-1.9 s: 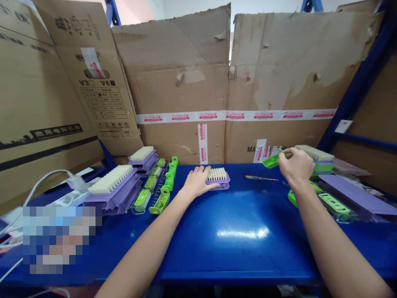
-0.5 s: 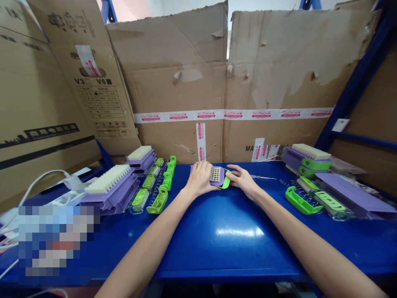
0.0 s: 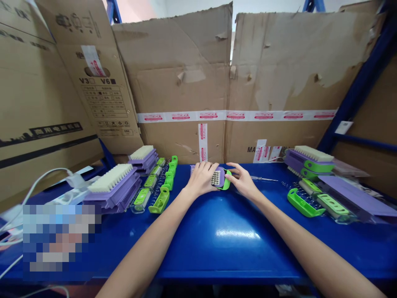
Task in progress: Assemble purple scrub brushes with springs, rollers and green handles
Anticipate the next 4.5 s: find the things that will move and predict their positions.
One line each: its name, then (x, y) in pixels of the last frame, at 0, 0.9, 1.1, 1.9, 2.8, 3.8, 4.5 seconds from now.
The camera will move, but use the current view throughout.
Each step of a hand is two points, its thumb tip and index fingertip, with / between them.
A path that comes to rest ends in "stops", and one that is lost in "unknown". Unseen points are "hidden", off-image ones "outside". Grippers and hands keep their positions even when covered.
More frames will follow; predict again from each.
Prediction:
left hand: (219, 188)/(219, 165) (220, 185)/(221, 166) (221, 184)/(221, 166) (225, 188)/(223, 166) (210, 182)/(220, 173) (215, 181)/(218, 171) (216, 182)/(218, 170)
right hand: (225, 174)/(225, 164) (229, 169)/(231, 159) (228, 168)/(228, 159) (231, 169)/(229, 164) (236, 167)/(230, 168) (278, 198)/(277, 187) (304, 182)/(301, 182)

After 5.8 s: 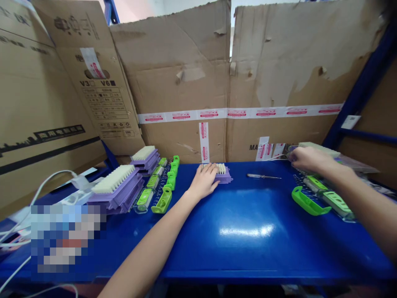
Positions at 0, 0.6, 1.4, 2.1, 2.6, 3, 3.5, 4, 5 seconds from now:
flat green slotted plate: (316, 182) (316, 182) hidden hidden (318, 176) (246, 186) (243, 190) stops
metal coil spring: (288, 179) (288, 179) (288, 179) (288, 179) (288, 179) (288, 179) (278, 175) (235, 160) (227, 171)
metal coil spring: hidden (283, 172) (283, 172) (283, 172) (283, 172) (283, 172) (278, 169) (238, 149) (239, 171)
right hand: (296, 164)/(291, 163) (308, 158)/(306, 155) unknown

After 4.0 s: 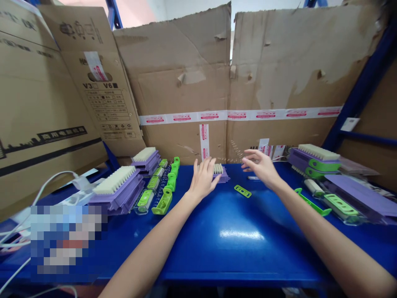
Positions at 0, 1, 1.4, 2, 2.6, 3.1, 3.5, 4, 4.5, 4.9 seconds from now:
metal coil spring: (234, 161) (229, 172) (228, 178) (228, 177) (228, 177) (227, 177) (228, 178) (223, 173) (217, 174) (210, 186)
metal coil spring: (238, 151) (239, 172) (238, 169) (245, 170) (239, 172) (245, 170) (245, 171) (243, 170) (246, 165) (245, 169)
left hand: (220, 175)/(216, 160) (221, 179)/(219, 173) (221, 178)/(221, 170) (223, 180)/(226, 169) (223, 179)/(220, 177) (223, 181)/(224, 172) (226, 182)/(228, 171) (221, 170)/(223, 171) (227, 175)/(225, 170) (220, 166)/(222, 171)
right hand: (242, 159)/(243, 153) (240, 160)/(241, 164) (230, 170)/(231, 169) (235, 166)/(239, 169) (234, 166)/(234, 168) (236, 169)/(236, 162) (233, 171)/(233, 167) (239, 169)/(240, 158) (235, 169)/(233, 163) (235, 174)/(235, 166)

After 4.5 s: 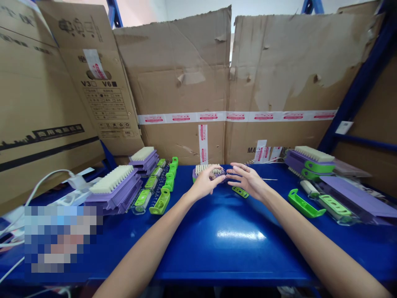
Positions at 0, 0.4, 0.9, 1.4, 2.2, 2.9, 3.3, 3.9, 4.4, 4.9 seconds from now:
metal coil spring: (216, 174) (209, 186) (207, 190) (204, 193) (201, 195) (200, 194) (199, 194) (202, 197) (212, 192) (222, 176)
metal coil spring: (244, 165) (244, 169) (246, 171) (244, 174) (244, 175) (250, 174) (271, 164) (284, 169) (288, 173) (288, 173)
left hand: (225, 176)/(223, 170) (218, 167)/(221, 171) (221, 170)/(221, 177) (224, 173)/(220, 177) (223, 174)/(220, 184) (220, 173)/(217, 178) (221, 175)/(217, 177) (222, 172)/(218, 177) (214, 168)/(211, 169) (218, 168)/(219, 174)
right hand: (233, 169)/(232, 164) (234, 174)/(234, 166) (229, 175)/(231, 172) (229, 181)/(228, 174) (228, 180)/(227, 173) (231, 177)/(230, 170) (254, 171)/(261, 164) (285, 173)/(287, 169) (227, 181)/(226, 180) (223, 172)/(221, 170)

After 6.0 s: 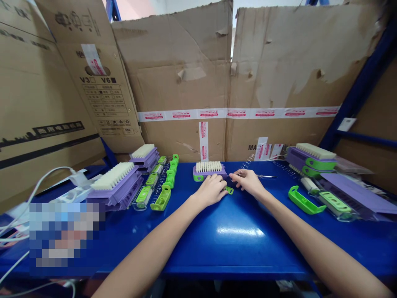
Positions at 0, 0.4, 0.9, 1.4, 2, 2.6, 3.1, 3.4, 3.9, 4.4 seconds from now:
flat green slotted plate: (227, 190) (219, 189) (223, 183) (222, 183) (218, 177) (220, 176) stops
metal coil spring: (246, 164) (247, 169) (247, 169) (246, 169) (247, 170) (241, 176) (240, 181) stops
left hand: (228, 193)/(224, 192) (222, 185)/(223, 179) (225, 180)/(226, 177) (231, 176)/(227, 178) (223, 177)/(223, 170) (220, 179)/(222, 170) stops
right hand: (229, 176)/(232, 178) (224, 177)/(227, 173) (228, 173)/(227, 173) (232, 171)/(233, 171) (226, 175)/(228, 172) (223, 181)/(224, 175) (224, 181)/(222, 175) stops

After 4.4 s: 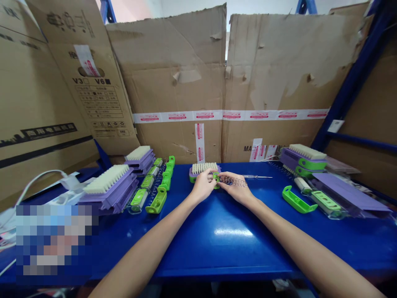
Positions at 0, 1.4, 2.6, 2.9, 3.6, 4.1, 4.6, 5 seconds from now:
flat green slotted plate: (216, 180) (218, 183) (218, 182) (223, 185) (232, 182) (242, 175) (257, 166) (224, 177)
metal coil spring: (233, 181) (230, 195) (227, 165) (222, 166) (227, 171) (233, 167) (235, 167) (219, 170)
left hand: (217, 182)/(218, 172) (219, 189)/(224, 176) (226, 191)/(222, 180) (228, 191)/(218, 184) (214, 182)/(207, 168) (213, 185)/(204, 165) (210, 178)/(203, 165) (214, 181)/(211, 163)
right hand: (218, 182)/(216, 176) (217, 184)/(219, 181) (219, 178)/(218, 175) (219, 178)/(221, 168) (223, 183)/(235, 164) (243, 162)/(237, 163) (254, 156)/(247, 157) (219, 175)/(219, 165)

